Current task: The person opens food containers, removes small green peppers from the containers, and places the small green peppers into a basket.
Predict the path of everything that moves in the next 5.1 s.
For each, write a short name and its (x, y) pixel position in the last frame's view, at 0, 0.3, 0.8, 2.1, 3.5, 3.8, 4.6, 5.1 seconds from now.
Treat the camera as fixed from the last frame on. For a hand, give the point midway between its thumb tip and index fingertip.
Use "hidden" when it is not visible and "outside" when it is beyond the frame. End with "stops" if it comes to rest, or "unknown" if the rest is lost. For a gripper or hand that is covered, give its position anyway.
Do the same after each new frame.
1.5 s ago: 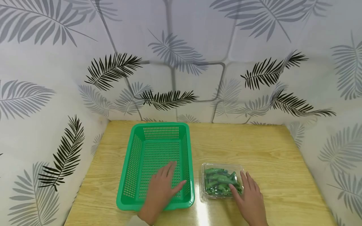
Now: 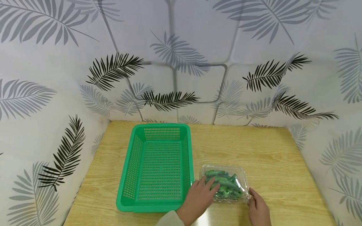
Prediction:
left hand: (214, 187) (215, 186) (216, 187) (217, 185) (214, 157) (211, 150) (206, 143) (207, 146)

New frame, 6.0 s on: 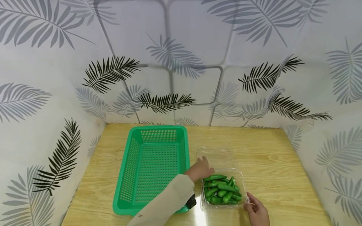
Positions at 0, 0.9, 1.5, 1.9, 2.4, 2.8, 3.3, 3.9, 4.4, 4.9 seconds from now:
small green pepper: (227, 197) (227, 197) (227, 197) (227, 197) (225, 197) (224, 196) (221, 193) (202, 187) (180, 193) (172, 196)
left hand: (208, 158) (185, 158) (139, 158) (125, 166) (128, 167) stops
right hand: (243, 192) (243, 187) (232, 187) (225, 189) (220, 190) (218, 190) (215, 187) (196, 180) (176, 188) (167, 191)

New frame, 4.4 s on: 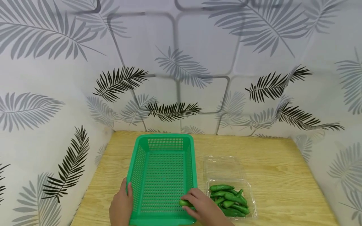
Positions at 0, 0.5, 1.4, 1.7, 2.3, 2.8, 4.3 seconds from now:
small green pepper: (187, 203) (178, 206) (170, 212) (169, 213) (170, 212) (169, 213) (175, 211)
right hand: (182, 197) (173, 200) (167, 207) (167, 207) (169, 206) (168, 206) (198, 186)

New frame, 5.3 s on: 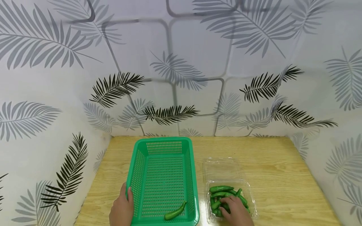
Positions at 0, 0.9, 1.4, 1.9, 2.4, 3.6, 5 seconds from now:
bunch of small green peppers: (219, 205) (219, 206) (218, 204) (217, 202) (214, 198) (185, 200) (171, 210)
right hand: (217, 199) (214, 197) (215, 194) (213, 191) (211, 188) (184, 190) (173, 198)

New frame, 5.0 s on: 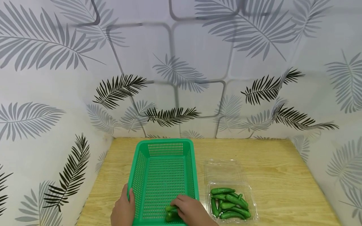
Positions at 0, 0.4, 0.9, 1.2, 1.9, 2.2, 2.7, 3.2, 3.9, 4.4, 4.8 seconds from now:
right hand: (175, 200) (174, 201) (173, 200) (172, 201) (171, 199) (174, 193) (194, 184) (209, 194) (216, 199) (217, 199) (214, 198)

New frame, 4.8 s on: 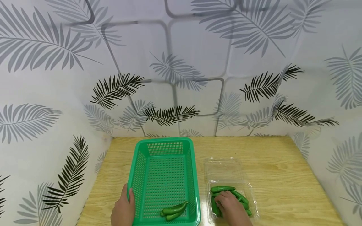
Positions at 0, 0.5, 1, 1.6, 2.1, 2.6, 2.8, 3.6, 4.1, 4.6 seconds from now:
bunch of small green peppers: (231, 201) (228, 200) (211, 203) (192, 202) (185, 202) (181, 207) (181, 207) (181, 208) (177, 211) (175, 212)
right hand: (214, 196) (213, 194) (197, 195) (178, 201) (170, 204) (168, 208) (169, 208) (167, 208) stops

